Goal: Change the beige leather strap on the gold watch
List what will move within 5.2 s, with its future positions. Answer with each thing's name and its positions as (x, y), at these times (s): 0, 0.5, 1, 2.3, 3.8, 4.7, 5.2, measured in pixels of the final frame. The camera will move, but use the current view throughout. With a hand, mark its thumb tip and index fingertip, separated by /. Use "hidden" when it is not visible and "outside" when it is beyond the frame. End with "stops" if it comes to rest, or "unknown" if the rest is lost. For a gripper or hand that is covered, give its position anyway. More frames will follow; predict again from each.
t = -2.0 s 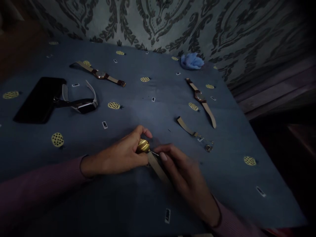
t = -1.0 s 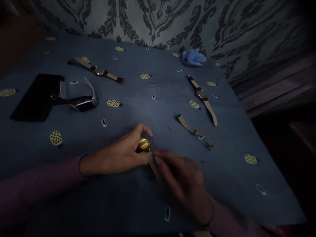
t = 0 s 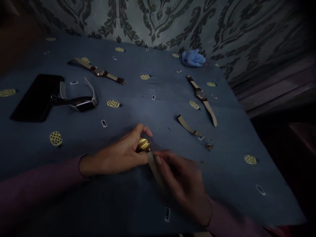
left hand: (149, 154)/(152, 139) (149, 153)/(152, 139) (149, 154)/(152, 140) (150, 157)/(153, 142) (148, 159)/(153, 143) (145, 158)/(152, 145) (147, 157)/(150, 146)
right hand: (158, 158)/(149, 162) (157, 155)/(151, 163) (156, 155)/(148, 162) (157, 159)/(145, 160) (158, 162)/(146, 161) (157, 164)/(144, 161) (162, 160)/(150, 152)

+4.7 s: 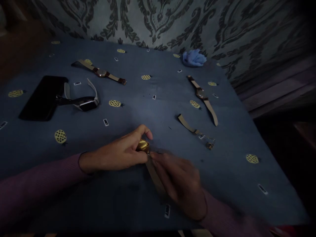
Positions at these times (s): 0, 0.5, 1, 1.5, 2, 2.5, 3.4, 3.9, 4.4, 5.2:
thin metal spring bar tool: (151, 154) (155, 151) (160, 157) (159, 153) (156, 150) hidden hidden hidden hidden hidden
left hand: (146, 156)/(152, 143) (148, 155)/(150, 144) (148, 155)/(150, 144) (145, 151)/(149, 147) (149, 149)/(152, 148) (148, 149)/(152, 146) (148, 166)/(153, 149) (150, 159)/(152, 152) (148, 158)/(153, 154) (149, 157)/(152, 153)
right hand: (157, 162)/(145, 158) (162, 157)/(151, 149) (147, 159)/(152, 167) (149, 158)/(153, 165) (151, 157)/(152, 164) (151, 157)/(154, 164) (152, 156)/(155, 162) (151, 156)/(153, 163) (153, 154)/(156, 167) (151, 156)/(154, 165)

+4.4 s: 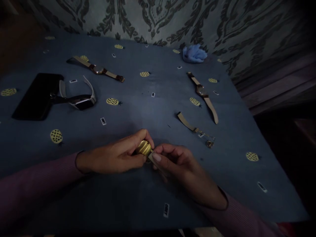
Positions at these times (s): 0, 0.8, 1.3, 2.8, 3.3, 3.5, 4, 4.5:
thin metal spring bar tool: hidden hidden hidden hidden hidden hidden (156, 146) (164, 153)
left hand: (146, 157)/(152, 153) (148, 156)/(150, 153) (149, 154)/(149, 152) (146, 156)/(151, 153) (146, 155)/(150, 152) (146, 154)/(151, 151) (151, 153)/(150, 150) (150, 154)/(149, 153)
right hand: (151, 153)/(154, 166) (149, 155)/(153, 165) (147, 156)/(152, 164) (146, 157)/(151, 163) (147, 155)/(152, 162) (148, 155)/(151, 160) (147, 155)/(150, 162) (147, 156)/(152, 164)

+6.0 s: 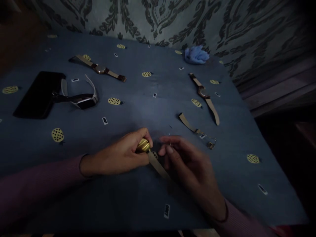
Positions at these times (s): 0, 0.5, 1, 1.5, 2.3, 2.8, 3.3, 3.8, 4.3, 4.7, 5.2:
thin metal spring bar tool: (169, 145) (156, 154) (155, 154) (155, 155) (154, 154) (154, 154) (153, 152) stops
left hand: (149, 156)/(151, 149) (149, 156)/(150, 148) (148, 156)/(150, 148) (147, 157)/(151, 149) (147, 156)/(150, 149) (148, 156)/(149, 149) (148, 155)/(149, 146) (147, 156)/(148, 149) (150, 152)/(149, 148) (150, 148)/(151, 150) (151, 149)/(151, 151)
right hand: (166, 146)/(159, 139) (156, 157)/(162, 173) (154, 157)/(159, 172) (151, 159)/(161, 172) (153, 158)/(160, 174) (155, 157)/(158, 171) (156, 155)/(156, 165) (154, 154)/(157, 164) (156, 154)/(155, 165) stops

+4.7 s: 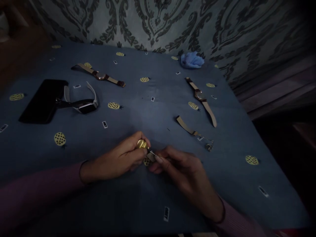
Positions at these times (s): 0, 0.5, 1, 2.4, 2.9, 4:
thin metal spring bar tool: (153, 153) (153, 154) (153, 154) (152, 156) (153, 156) (167, 161)
left hand: (148, 150)/(149, 152) (149, 151)/(149, 153) (151, 151)/(149, 153) (147, 159)/(149, 154) stops
right hand: (154, 156)/(153, 166) (154, 156)/(153, 168) (154, 156)/(154, 169) (153, 159)/(152, 169) (153, 158)/(152, 168) (149, 160)/(154, 167)

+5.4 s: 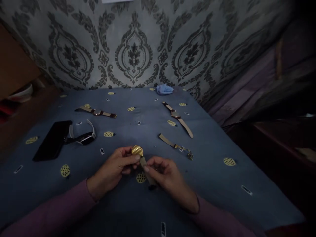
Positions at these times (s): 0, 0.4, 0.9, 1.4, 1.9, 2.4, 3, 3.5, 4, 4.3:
gold watch with beige strap: (138, 152) (138, 142) (141, 159) (142, 158) (140, 159) (140, 161) (140, 161) hidden hidden hidden
beige strap half with gold clasp: (173, 145) (173, 145) (173, 145) (173, 144) (169, 163) (168, 163) (156, 161) (164, 169) (163, 172) (163, 173)
thin metal spring bar tool: hidden hidden hidden hidden (174, 154) (173, 149) (169, 154) (165, 159) stops
left hand: (146, 157)/(141, 157) (146, 145)/(140, 147) (136, 157)/(140, 160) (137, 152)/(136, 158) (137, 151)/(138, 157) (149, 147)/(151, 150) (152, 144)/(152, 148) (145, 158)/(142, 162) (151, 161)/(146, 166) (151, 160)/(145, 165)
right hand: (139, 166)/(145, 171) (169, 149)/(168, 160) (193, 135)/(185, 139) (174, 145)/(175, 147) (170, 163)/(171, 165) (169, 161)/(167, 159) (157, 160)/(159, 162) (154, 158)/(151, 158) (152, 158)/(152, 163) (151, 159)/(153, 165)

